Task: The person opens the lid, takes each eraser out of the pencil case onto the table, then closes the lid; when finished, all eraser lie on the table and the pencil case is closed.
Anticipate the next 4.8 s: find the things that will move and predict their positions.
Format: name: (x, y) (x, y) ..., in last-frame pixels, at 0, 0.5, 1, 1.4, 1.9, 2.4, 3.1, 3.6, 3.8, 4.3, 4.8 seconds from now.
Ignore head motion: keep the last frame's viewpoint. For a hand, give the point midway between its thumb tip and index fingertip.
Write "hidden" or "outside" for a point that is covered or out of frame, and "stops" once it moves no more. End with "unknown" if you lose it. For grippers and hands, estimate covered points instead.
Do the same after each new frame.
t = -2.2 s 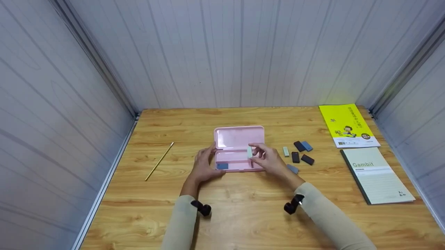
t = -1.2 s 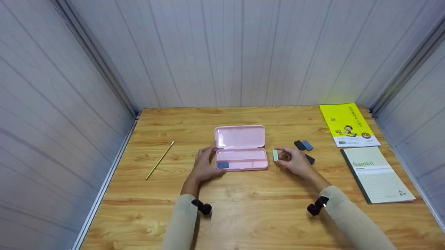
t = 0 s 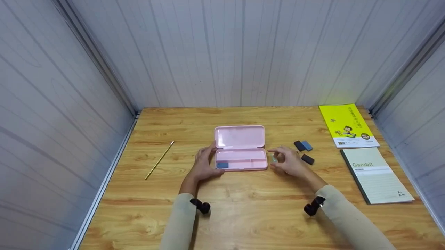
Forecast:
blue eraser: (222, 165) (222, 165) (222, 165) (222, 165) (222, 165) (223, 165) (227, 163) (230, 161) (230, 159) (233, 163) (235, 161)
right hand: (267, 156) (249, 158) (231, 161) (226, 164) (224, 164) (219, 166) (222, 165) (225, 161) (224, 160) (227, 160) (233, 159)

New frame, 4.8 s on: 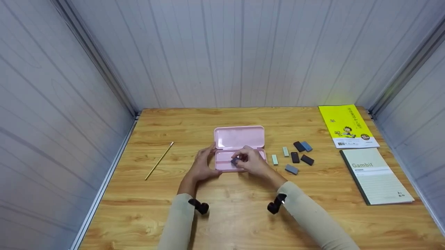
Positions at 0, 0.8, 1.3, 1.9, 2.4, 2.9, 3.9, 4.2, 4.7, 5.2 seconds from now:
blue eraser: (235, 162) (248, 155) (260, 150) (273, 147) stops
right hand: (233, 160) (247, 156) (260, 148) (272, 145) (273, 146) (274, 143) (260, 131) (259, 131) (261, 132) (258, 142)

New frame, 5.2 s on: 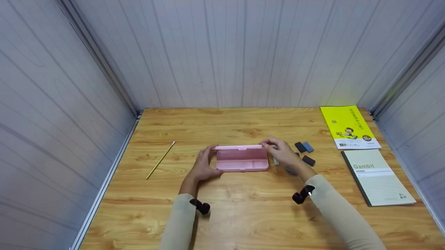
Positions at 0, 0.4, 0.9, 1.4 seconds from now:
right hand: (259, 143) (253, 154) (253, 159) (253, 159)

